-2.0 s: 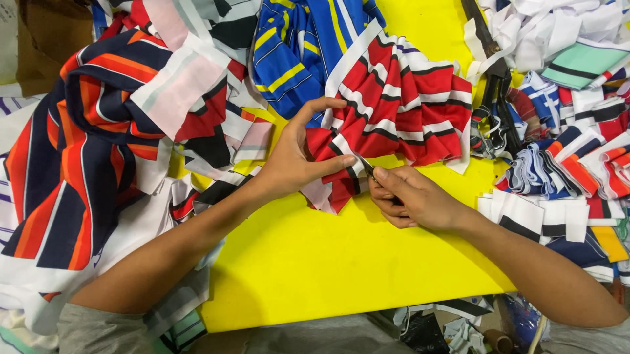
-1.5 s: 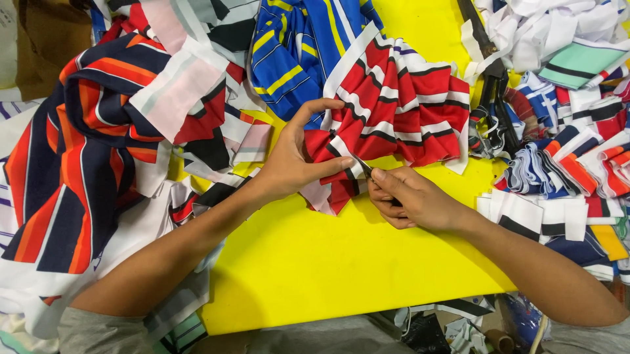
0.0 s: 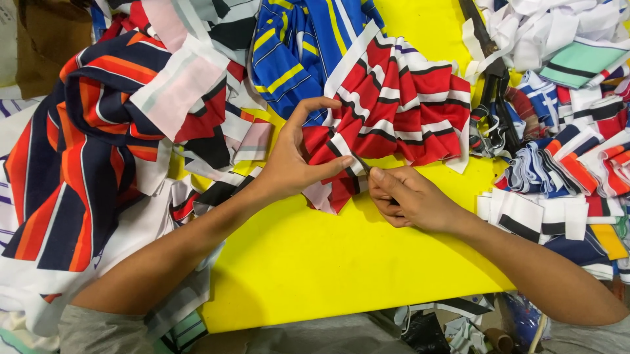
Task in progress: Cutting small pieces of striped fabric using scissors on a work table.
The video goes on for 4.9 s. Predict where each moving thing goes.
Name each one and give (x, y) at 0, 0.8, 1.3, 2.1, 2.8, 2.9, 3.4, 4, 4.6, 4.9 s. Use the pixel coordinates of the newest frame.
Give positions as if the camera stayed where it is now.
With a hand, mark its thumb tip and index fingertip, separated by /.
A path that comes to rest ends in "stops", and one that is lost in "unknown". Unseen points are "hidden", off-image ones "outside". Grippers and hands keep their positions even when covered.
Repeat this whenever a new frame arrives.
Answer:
red fabric with white and black stripes: (386, 118) (383, 118) (383, 118) (383, 117) (379, 111) (376, 107) (381, 117) (379, 120) (382, 119) (377, 123)
small red-handled thread snips: (372, 175) (379, 169) (414, 146) (409, 153) (436, 135) (447, 129) (410, 153) (407, 146) (390, 164) (386, 180)
left hand: (356, 166)/(340, 103) (356, 151)/(333, 97) (349, 144)/(338, 101) (349, 150)/(351, 116) (334, 136)/(335, 101) (335, 140)/(339, 106) (325, 132)/(348, 109) (335, 139)/(324, 90) (356, 155)/(326, 88) (351, 162)/(324, 110)
right hand: (375, 162)/(385, 199) (385, 151)/(385, 193) (382, 160)/(398, 170) (381, 159)/(397, 177) (394, 138)/(421, 155) (409, 124)/(432, 143) (365, 168)/(397, 178) (403, 152)/(391, 176) (362, 186)/(390, 189) (352, 210)/(389, 202)

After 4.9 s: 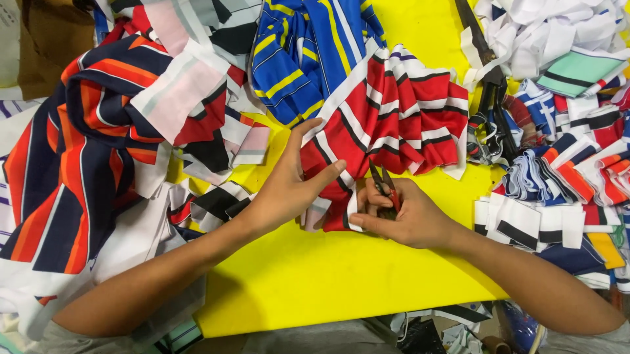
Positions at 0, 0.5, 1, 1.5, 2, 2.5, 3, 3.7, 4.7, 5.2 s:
red fabric with white and black stripes: (376, 130) (376, 124) (381, 114) (381, 130) (376, 133) (388, 121) (382, 112) (379, 120) (382, 126) (383, 129)
small red-handled thread snips: (385, 186) (430, 146) (446, 102) (400, 141) (400, 128) (468, 96) (401, 132) (422, 133) (377, 190) (374, 182)
left hand: (350, 169)/(323, 117) (320, 141)/(312, 120) (305, 112)/(308, 92) (321, 151)/(337, 136) (349, 164)/(345, 121) (342, 188)/(338, 175) (349, 172)/(356, 139) (358, 153)/(330, 99) (335, 140)/(315, 101) (350, 157)/(326, 104)
right hand: (351, 216)/(387, 208) (385, 142)/(419, 166) (440, 110)/(450, 111) (390, 143)/(406, 147) (389, 134)/(398, 115) (432, 94)/(448, 84) (380, 139)/(395, 133) (375, 137)/(403, 159) (382, 166)/(381, 210) (384, 163)/(377, 204)

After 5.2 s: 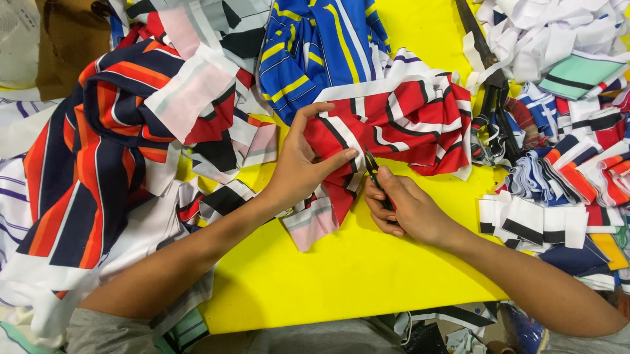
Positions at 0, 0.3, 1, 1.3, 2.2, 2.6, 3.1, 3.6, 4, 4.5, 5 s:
left hand: (353, 155)/(330, 104) (354, 159)/(333, 108) (357, 163)/(337, 109) (357, 163)/(337, 111) (358, 165)/(338, 112) (357, 168)/(339, 113) (351, 155)/(338, 120) (351, 159)/(336, 119) (353, 165)/(341, 121) stops

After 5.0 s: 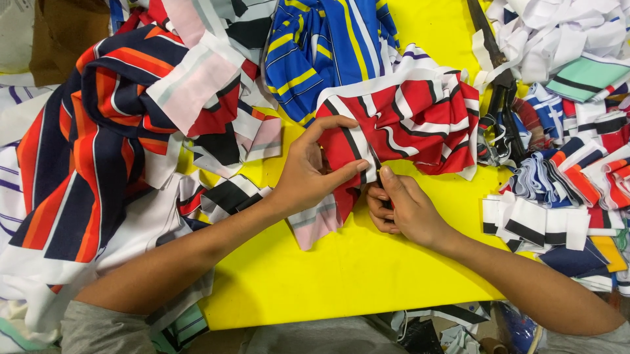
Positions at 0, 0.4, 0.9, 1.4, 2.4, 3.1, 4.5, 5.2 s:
left hand: (362, 165)/(352, 120) (364, 170)/(354, 121) (366, 172)/(356, 120) (367, 176)/(357, 122) (367, 180)/(359, 126) (369, 182)/(362, 127) (361, 164)/(356, 127) (363, 167)/(357, 127)
right hand: (390, 166)/(383, 204) (391, 167)/(382, 205) (391, 167)/(382, 205) (391, 167)/(382, 207) (390, 168)/(384, 206) (390, 169)/(384, 206) (380, 172)/(376, 210) (379, 172)/(377, 209)

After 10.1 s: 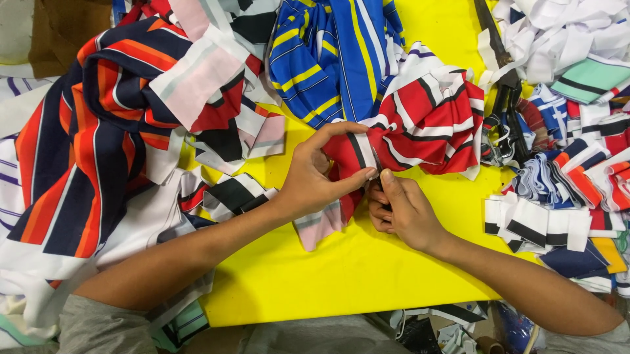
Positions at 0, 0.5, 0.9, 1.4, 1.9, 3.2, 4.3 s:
small red-handled thread snips: (381, 178) (382, 178) (380, 179) (382, 177) (382, 177) (382, 175) (418, 148)
left hand: (371, 175)/(362, 127) (371, 178)/(365, 130) (372, 179)/(365, 130) (373, 183)/(369, 134) (374, 186)/(371, 135) (373, 188)/(367, 127) (350, 147)/(348, 112)
right hand: (389, 167)/(381, 205) (390, 168)/(381, 206) (388, 170)/(380, 207) (390, 170)/(381, 207) (390, 169)/(383, 207) (391, 170)/(384, 206) (389, 147)/(392, 144)

